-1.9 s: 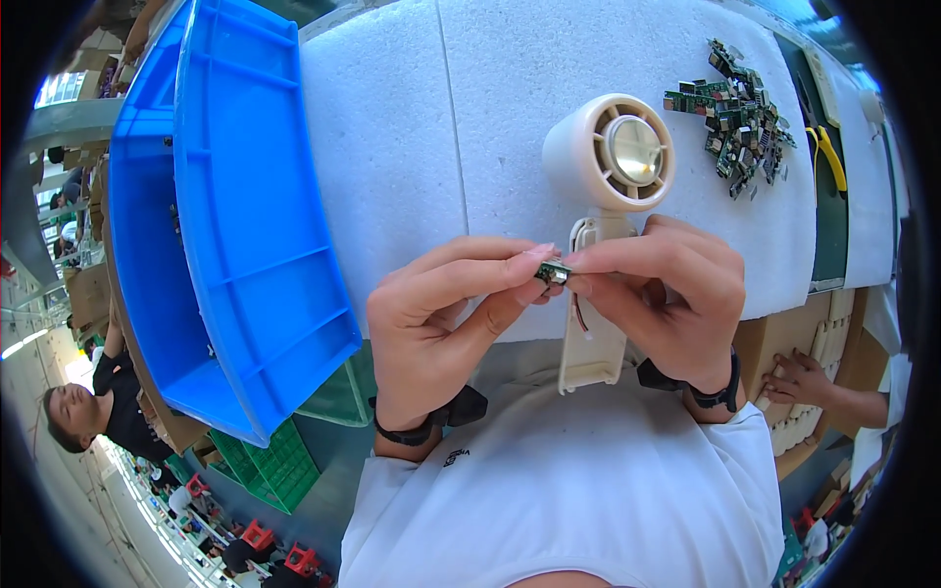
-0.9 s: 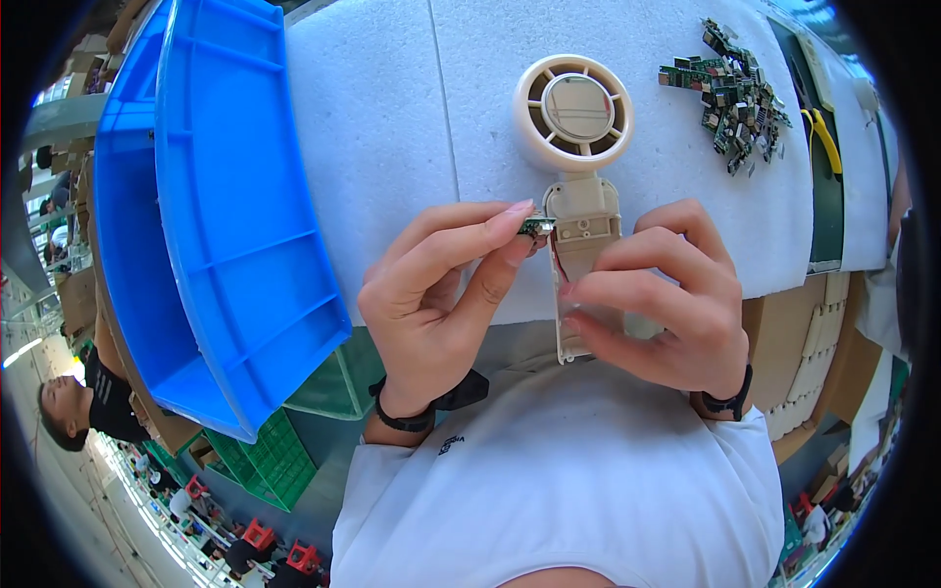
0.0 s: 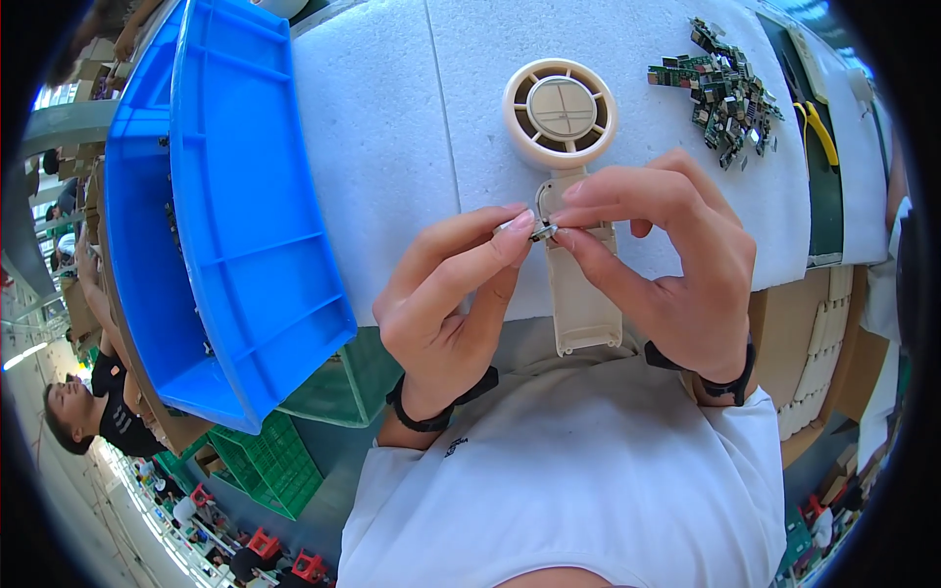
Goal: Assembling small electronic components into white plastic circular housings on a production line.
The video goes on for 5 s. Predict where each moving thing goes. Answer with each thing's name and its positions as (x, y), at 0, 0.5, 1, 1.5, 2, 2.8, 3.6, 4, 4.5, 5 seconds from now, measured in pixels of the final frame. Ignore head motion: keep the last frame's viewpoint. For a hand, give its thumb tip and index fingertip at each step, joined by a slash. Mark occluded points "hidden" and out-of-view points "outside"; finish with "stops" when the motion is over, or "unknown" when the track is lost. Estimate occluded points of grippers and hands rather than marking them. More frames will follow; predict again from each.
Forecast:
white handheld fan housing: (573, 188) (573, 188) (561, 196) outside outside stops
white handheld fan housing: hidden hidden hidden hidden hidden hidden (821, 160) (770, 203) (606, 163) (593, 146)
small green circuit board: (541, 232) (543, 227) (537, 249) outside outside outside outside outside outside hidden
small green circuit board: hidden hidden hidden hidden hidden hidden hidden (651, 99) (554, 200) (581, 294)
left hand: (516, 251)/(525, 220) (518, 253)/(528, 230) (521, 278)/(523, 256) (524, 267)/(505, 237) (565, 267)/(571, 247) (591, 237)/(575, 192) (653, 122)/(643, 95) (641, 119)/(643, 98) (539, 225)/(540, 177) (567, 300)/(591, 266)
right hand: (582, 231)/(584, 190) (556, 260)/(598, 172) (617, 207)/(599, 101) outside unknown

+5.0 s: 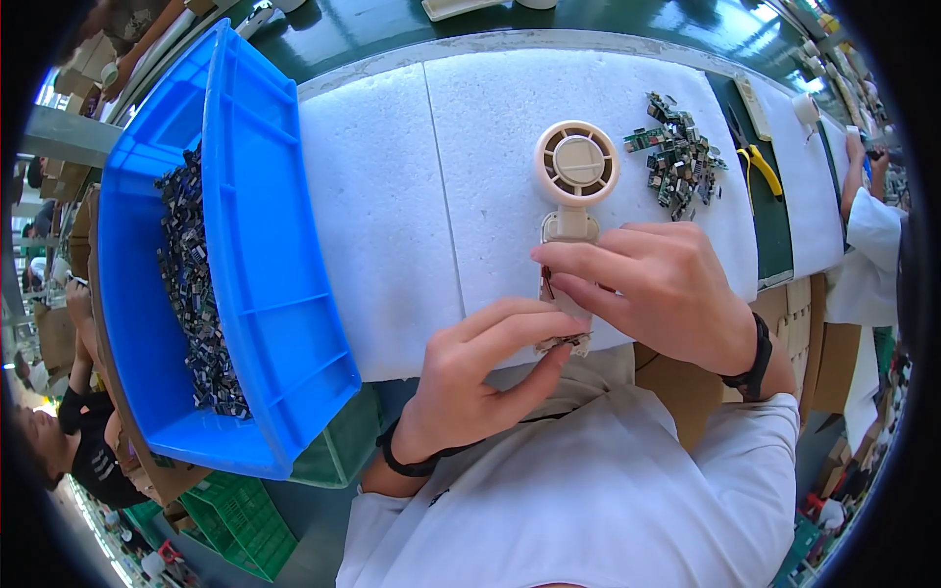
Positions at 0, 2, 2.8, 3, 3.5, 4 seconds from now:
white handheld fan housing: (570, 220) (586, 247) (569, 256) (571, 256) (577, 252) (579, 258)
small green circuit board: (562, 341) (542, 302) (504, 294) (503, 294) (537, 297) (545, 304)
left hand: (549, 348)/(570, 317) (524, 319)/(536, 283) (495, 315)/(486, 277) (497, 314)/(489, 276) (515, 310)/(522, 279) (521, 318)/(535, 285)
right hand: (577, 283)/(559, 258) (571, 301)/(568, 285) (557, 310)/(543, 295) (555, 304)/(544, 290) (564, 304)/(560, 286) (566, 315)/(565, 294)

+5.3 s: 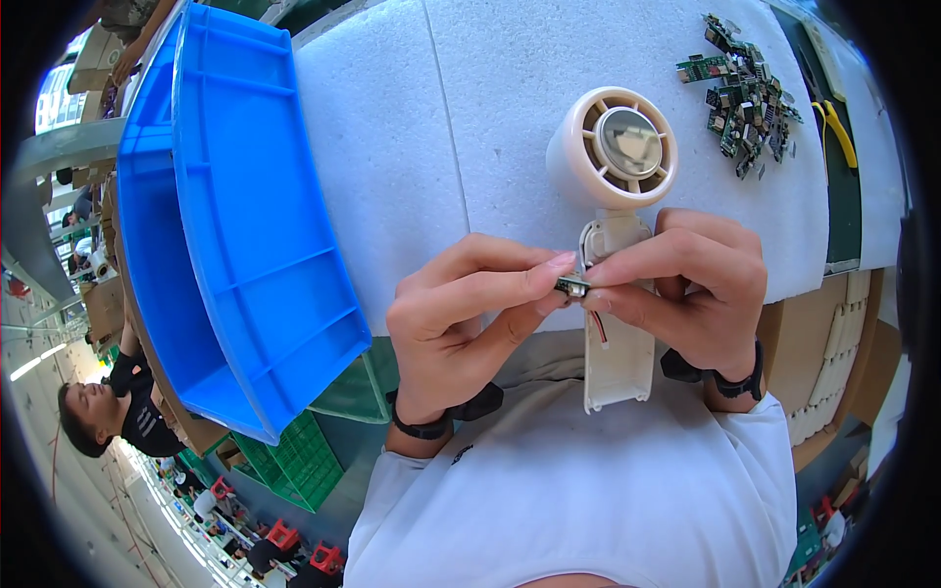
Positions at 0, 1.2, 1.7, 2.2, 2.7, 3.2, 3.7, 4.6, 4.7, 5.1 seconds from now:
white handheld fan housing: (616, 229) (601, 210) (601, 210) (601, 210) (601, 210) (601, 210) (601, 210) (601, 210) (601, 210) (586, 203)
small green circuit board: (573, 287) (559, 240) (564, 240) (568, 245) (577, 252) (576, 262) (579, 271) (561, 251) (568, 237) (507, 230)
left hand: (549, 298)/(564, 265) (539, 264)/(545, 217) (541, 265)/(551, 219) (544, 261)/(554, 222) (546, 267)/(561, 234) (545, 276)/(565, 253) (537, 276)/(559, 258) (539, 271)/(547, 247) (535, 272)/(546, 244) (560, 284)/(586, 262)
right hand: (599, 298)/(605, 274) (616, 313)/(580, 300) (606, 315)/(585, 302) (609, 268)/(606, 248) unknown

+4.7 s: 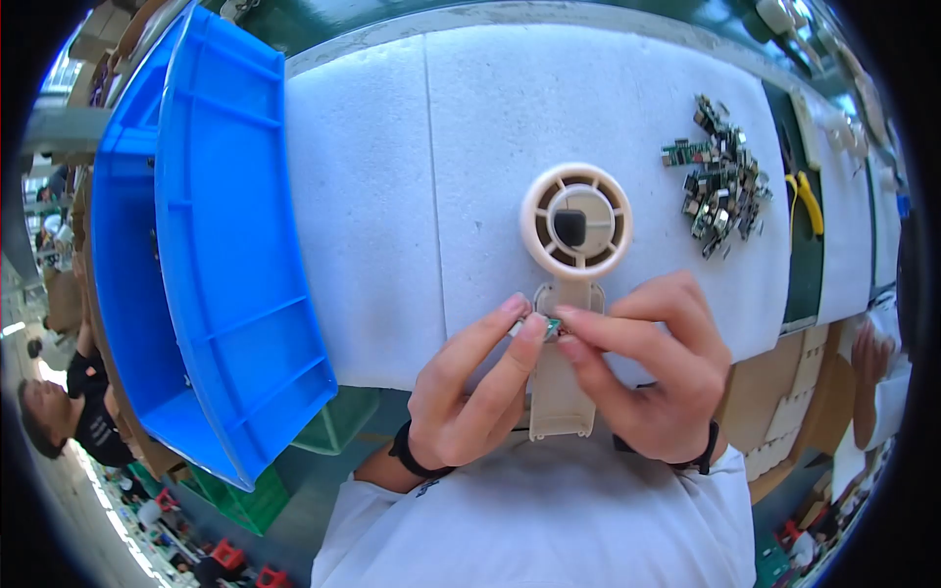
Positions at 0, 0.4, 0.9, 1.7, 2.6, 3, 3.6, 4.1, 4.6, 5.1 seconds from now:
white handheld fan housing: (570, 290) (567, 293) outside outside outside outside outside outside hidden hidden
white handheld fan housing: hidden outside outside outside outside (774, 18) outside (682, 213) (612, 303) (607, 299)
small green circuit board: (548, 326) (504, 337) outside outside outside outside outside hidden hidden hidden
small green circuit board: hidden hidden hidden hidden (544, 350) (524, 345) (565, 374) (564, 359) (525, 341) (519, 328)
left hand: (506, 339)/(523, 321) (529, 352)/(557, 338) (546, 356)/(560, 343) (548, 354)/(561, 336) (539, 373)/(516, 370) (516, 356)/(502, 348) (571, 360)/(571, 342) (579, 378)/(582, 354) (528, 360)/(509, 331) (519, 333)/(527, 292)
right hand: (588, 343)/(584, 315) (625, 291)/(576, 193) outside (725, 176)/(703, 137) (758, 36)/(760, 21) (738, 31)/(749, 16) (736, 21)/outside (675, 333)/(674, 231) (605, 355)/(582, 298) (596, 329)/(574, 311)

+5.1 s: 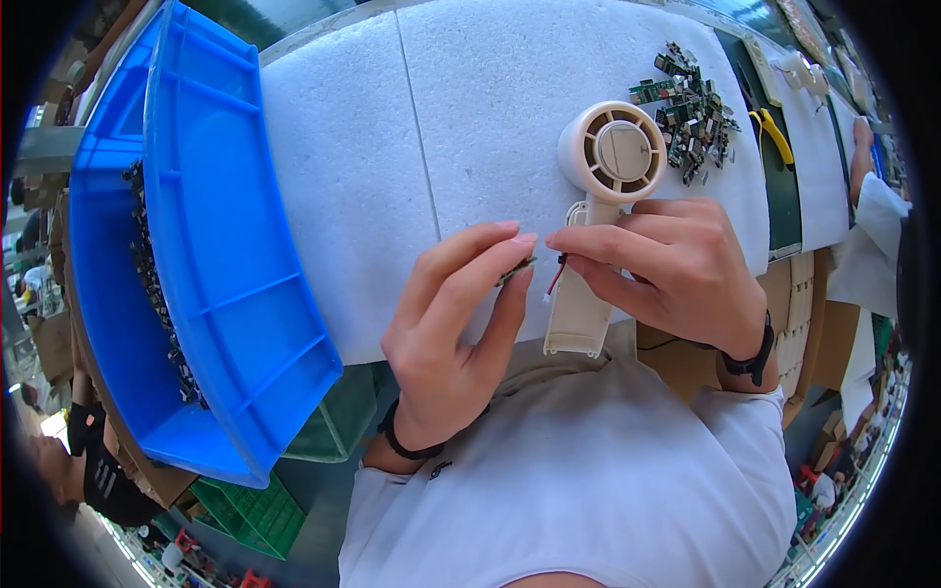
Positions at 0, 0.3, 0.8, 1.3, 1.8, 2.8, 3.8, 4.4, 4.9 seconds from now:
white handheld fan housing: (600, 213) (602, 212) (599, 215) (603, 219) (606, 225) (601, 237) (589, 229) stops
small green circuit board: (516, 270) (530, 294) (532, 302) (525, 244) (541, 263) (557, 284) (548, 252) (551, 259) (546, 269)
left hand: (515, 281)/(519, 229) (540, 299)/(551, 249) (511, 318)/(517, 296) (507, 256)/(494, 231) (515, 280)/(522, 236) (523, 305)/(553, 264) (525, 277)/(544, 231) (525, 278)/(540, 241) (521, 283)/(540, 254)
right hand: (590, 264)/(566, 246) (588, 267)/(570, 245) (571, 251)/(559, 227) (581, 253)/(570, 241) (576, 267)/(573, 252) (575, 292)/(581, 264) (572, 303)/(571, 290) (587, 261)/(597, 245) (587, 265)/(592, 251)

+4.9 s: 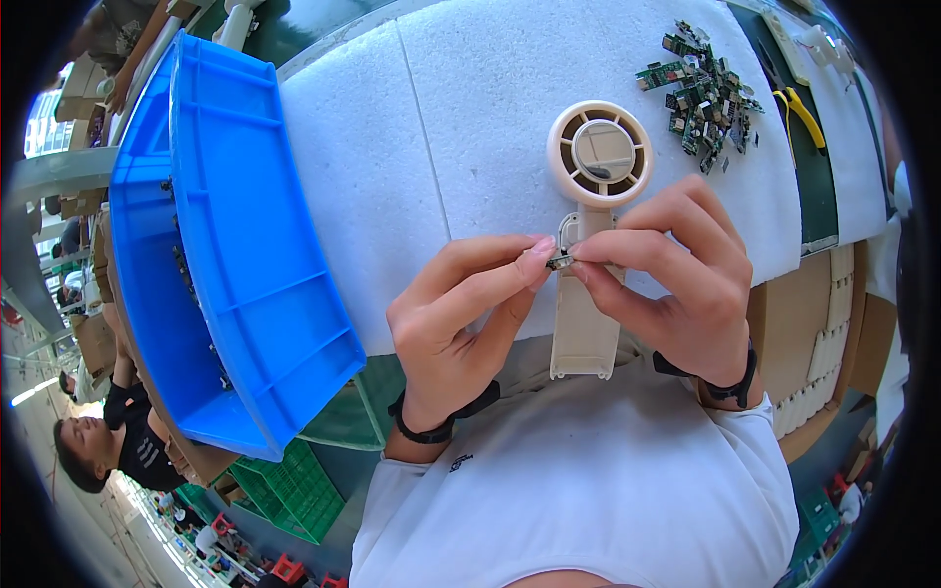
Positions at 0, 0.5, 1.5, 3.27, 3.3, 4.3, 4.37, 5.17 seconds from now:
white handheld fan housing: (594, 220) (592, 217) (577, 233) outside outside outside outside hidden
white handheld fan housing: hidden hidden hidden outside outside (710, 259) (670, 295) (492, 225)
small green circuit board: (560, 262) (558, 263) (549, 278) outside outside hidden hidden hidden
small green circuit board: hidden hidden hidden hidden hidden (487, 145) (428, 206) (522, 319)
left hand: (532, 277)/(544, 248) (529, 275)/(544, 248) (528, 296)/(528, 272) (673, 177)/(661, 112) (673, 176)/(661, 107) (491, 185)/(482, 146) (451, 233)/(437, 190) (521, 328)/(514, 293)
right hand: (598, 258)/(595, 244) (588, 266)/(603, 242) (611, 236)/(621, 174) outside outside (766, 204)/(754, 204) (734, 206)/(712, 219) (561, 245)/(525, 225)

